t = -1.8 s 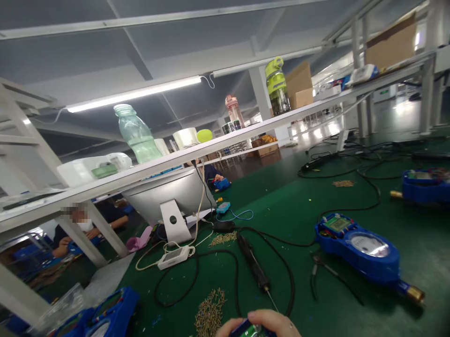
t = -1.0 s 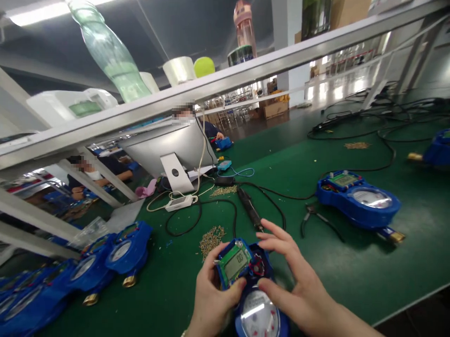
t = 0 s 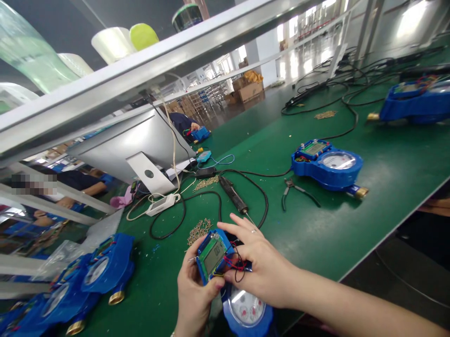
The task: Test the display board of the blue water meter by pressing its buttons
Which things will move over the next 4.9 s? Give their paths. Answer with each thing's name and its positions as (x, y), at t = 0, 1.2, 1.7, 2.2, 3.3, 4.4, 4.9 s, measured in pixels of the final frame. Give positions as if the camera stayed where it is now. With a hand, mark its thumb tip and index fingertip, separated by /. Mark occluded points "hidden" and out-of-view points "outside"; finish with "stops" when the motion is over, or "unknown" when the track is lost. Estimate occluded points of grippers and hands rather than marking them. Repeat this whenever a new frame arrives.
green LCD display board in blue tray: (213, 256) (220, 255) (223, 256) (223, 255) (223, 255) (220, 260) (221, 260)
left hand: (223, 276)/(204, 239) (230, 268)/(211, 237) (233, 276)/(214, 238) (234, 276)/(214, 237) (234, 270)/(215, 237) (236, 288)/(219, 236) (233, 281)/(220, 238)
right hand: (227, 277)/(225, 273) (240, 266)/(214, 244) (232, 273)/(222, 262) (229, 278)/(220, 257) (256, 261)/(243, 247) (236, 268)/(221, 279) (240, 267)/(224, 276)

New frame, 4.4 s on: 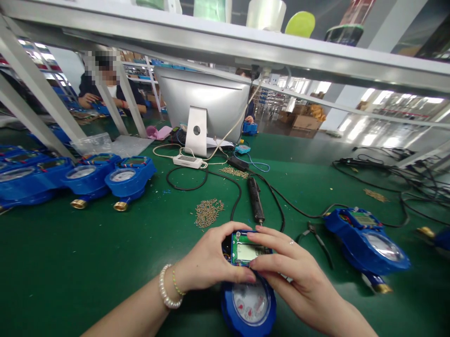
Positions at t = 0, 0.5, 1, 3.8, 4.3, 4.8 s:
green LCD display board in blue tray: (250, 251) (250, 251) (250, 250) (258, 242) (252, 252) (247, 252)
right hand: (265, 269)/(250, 267) (267, 270)/(251, 267) (268, 269)/(252, 266) (277, 301)/(273, 278) (266, 284)/(248, 272) (250, 297)/(270, 229)

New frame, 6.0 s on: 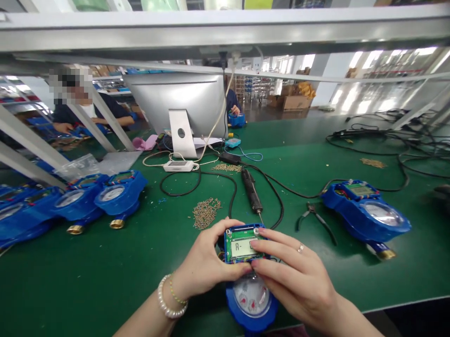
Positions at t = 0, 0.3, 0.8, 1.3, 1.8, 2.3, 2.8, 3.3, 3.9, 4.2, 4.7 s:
left hand: (250, 267)/(244, 227) (252, 269)/(246, 229) (251, 268)/(246, 229) (254, 268)/(246, 224) (251, 270)/(246, 228) (253, 269)/(247, 228) (253, 270)/(246, 228) (251, 264)/(243, 225) (248, 261)/(236, 225) (248, 258)/(236, 224) (241, 259)/(234, 226)
right hand: (265, 270)/(254, 267) (264, 268)/(253, 264) (261, 266)/(252, 264) (261, 260)/(249, 258) (264, 262)/(253, 263) (265, 265)/(253, 262) (263, 262)/(252, 263) (259, 269)/(252, 238) (243, 257)/(246, 228) (257, 275)/(265, 222) (288, 257)/(280, 243)

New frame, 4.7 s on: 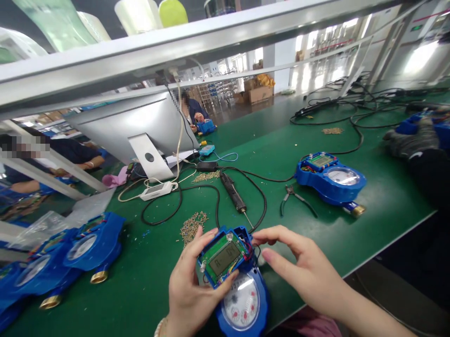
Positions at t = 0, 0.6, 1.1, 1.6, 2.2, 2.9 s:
green LCD display board in blue tray: (224, 257) (224, 259) (206, 252) (204, 254) (209, 257) (211, 253)
left hand: (228, 267)/(211, 238) (227, 267)/(210, 238) (216, 258)/(196, 230) (213, 260)/(194, 234) (215, 266)/(197, 236) (217, 261)/(202, 233)
right hand: (262, 250)/(253, 240) (260, 248)/(252, 245) (246, 236)/(244, 242) (237, 246)/(223, 238) (237, 241)/(235, 244) (236, 241)/(239, 246)

